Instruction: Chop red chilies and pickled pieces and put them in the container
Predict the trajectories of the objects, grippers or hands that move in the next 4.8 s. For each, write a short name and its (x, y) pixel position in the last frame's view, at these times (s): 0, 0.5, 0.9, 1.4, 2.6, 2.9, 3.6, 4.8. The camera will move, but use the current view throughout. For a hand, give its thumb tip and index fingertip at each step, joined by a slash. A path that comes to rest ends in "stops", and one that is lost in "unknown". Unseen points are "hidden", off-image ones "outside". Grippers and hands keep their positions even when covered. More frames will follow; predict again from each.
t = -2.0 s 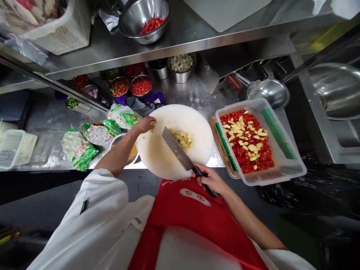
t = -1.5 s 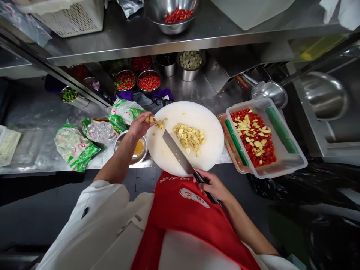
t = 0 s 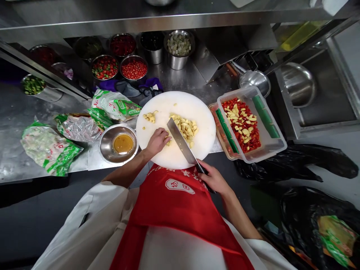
left hand: (169, 137)/(169, 136) (169, 147)/(169, 138) (169, 150)/(168, 141) (171, 145)/(173, 143) (171, 142)/(173, 143) (171, 141)/(172, 143) (170, 141)/(172, 143) (169, 144)/(168, 142)
right hand: (199, 175)/(193, 159) (194, 172)/(190, 161) (194, 173)/(188, 161) (196, 172)/(190, 161) (199, 177)/(194, 172) (199, 177)/(194, 172) (204, 179)/(199, 177) (194, 166)/(192, 164)

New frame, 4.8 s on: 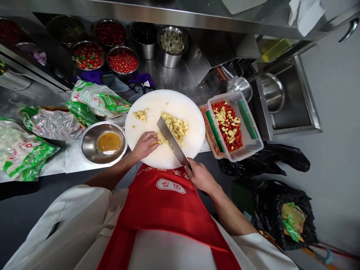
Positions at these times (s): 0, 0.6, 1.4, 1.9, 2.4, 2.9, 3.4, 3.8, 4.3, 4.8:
steel cleaver with black handle: (177, 148) (170, 147) (172, 148) (172, 150) (170, 148) (165, 147) (164, 146) (170, 150) (166, 144) (185, 140)
left hand: (159, 144)/(158, 142) (160, 144)/(161, 144) (158, 144)/(159, 144) (159, 145)/(160, 145) (158, 146)/(160, 147) (157, 147)/(159, 148) (156, 147)/(159, 148) (156, 147)/(158, 148) (156, 147)/(159, 147) (169, 136)/(171, 137)
right hand: (185, 166)/(182, 163) (182, 167)/(180, 165) (185, 166)/(184, 165) (183, 165)/(181, 164) (182, 166)/(181, 166) (182, 166)/(181, 165) (177, 162)/(177, 163) (186, 166)/(186, 166) (178, 159)/(178, 161) (186, 157)/(189, 157)

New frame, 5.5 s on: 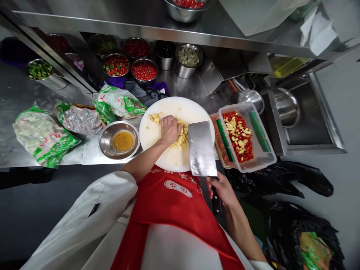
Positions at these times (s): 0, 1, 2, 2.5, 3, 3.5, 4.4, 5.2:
steel cleaver with black handle: (203, 159) (180, 154) (182, 144) (176, 144) stops
yellow pickled ginger pieces: (155, 119) (157, 114) (160, 126) (158, 129) (156, 132) (156, 129) (160, 137) (159, 138)
left hand: (179, 124)/(176, 120) (156, 114)/(161, 112) (160, 128)/(165, 124) (155, 133)/(156, 128) (148, 132)/(151, 129) (158, 131)/(158, 126) (162, 139)/(162, 139) (162, 139)/(162, 139)
right hand: (206, 177)/(208, 182) (193, 171)/(187, 170) (185, 161)/(185, 163) (180, 160)/(177, 158) (183, 161)/(179, 159) (182, 162)/(179, 160) (187, 164)/(185, 163) (180, 157)/(180, 159)

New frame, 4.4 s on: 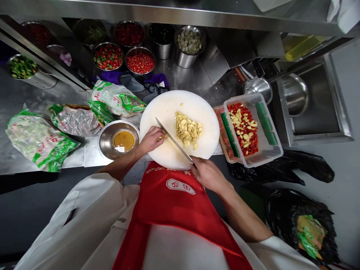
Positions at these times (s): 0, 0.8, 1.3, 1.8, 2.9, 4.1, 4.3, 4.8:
steel cleaver with black handle: (177, 144) (177, 143) (169, 135) (173, 142) (171, 139) (171, 139) (172, 145) (172, 146)
right hand: (192, 165)/(190, 163) (185, 156)/(185, 158) (180, 153)/(181, 155) (186, 160)/(186, 162) (184, 156)/(184, 159) (181, 158)/(181, 160) (187, 165)/(186, 166) (182, 163)/(182, 164)

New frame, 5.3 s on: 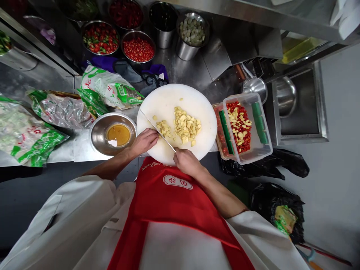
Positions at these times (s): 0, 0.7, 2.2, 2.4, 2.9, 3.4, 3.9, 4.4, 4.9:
steel cleaver with black handle: (163, 137) (170, 146) (165, 141) (171, 146) (172, 146) (178, 137) (190, 138) (197, 156) (214, 157)
left hand: (158, 139)/(160, 139) (157, 139)/(159, 140) (155, 139)/(157, 141) (154, 140)/(157, 141) (154, 140)/(156, 141) (160, 134)/(161, 136) (157, 105)/(156, 102) (191, 124)/(192, 112) (176, 127)/(173, 114)
right hand: (179, 158)/(178, 158) (183, 164)/(182, 166) (179, 162)/(179, 163) (184, 164)/(183, 165) (183, 164)/(184, 167) (185, 155)/(184, 156) (199, 174)/(192, 154) (210, 188)/(199, 172) (217, 181)/(215, 176)

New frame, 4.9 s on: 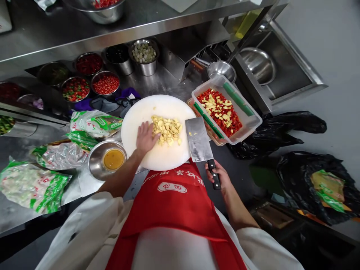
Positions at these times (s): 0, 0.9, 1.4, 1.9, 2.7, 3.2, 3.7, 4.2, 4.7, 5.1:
steel cleaver with black handle: (201, 148) (188, 145) (255, 119) (262, 104) (283, 119) (288, 114) (216, 130) (178, 117) (169, 145) (200, 119)
pile of yellow pickled slices: (167, 130) (168, 118) (229, 93) (219, 110) stops
small yellow ginger scraps: hidden hidden (162, 125) (162, 125) (162, 125) (162, 125) (162, 125) (162, 125) (157, 138) (196, 109)
left hand: (158, 134)/(152, 124) (180, 125)/(173, 116) (243, 95)/(236, 87) (221, 89)/(216, 94) (220, 111)/(213, 103) (237, 132)/(237, 130) (161, 115)/(155, 111) (146, 128)/(147, 126) (162, 136)/(152, 132) (197, 105)/(195, 106)
right hand: (211, 170)/(209, 165) (199, 163)/(196, 157) (263, 142)/(259, 135) (268, 129)/(264, 124) (302, 141)/(299, 139) (299, 138)/(297, 135) (233, 143)/(229, 143) (188, 127)/(190, 127) (182, 157)/(183, 154) (211, 138)/(211, 134)

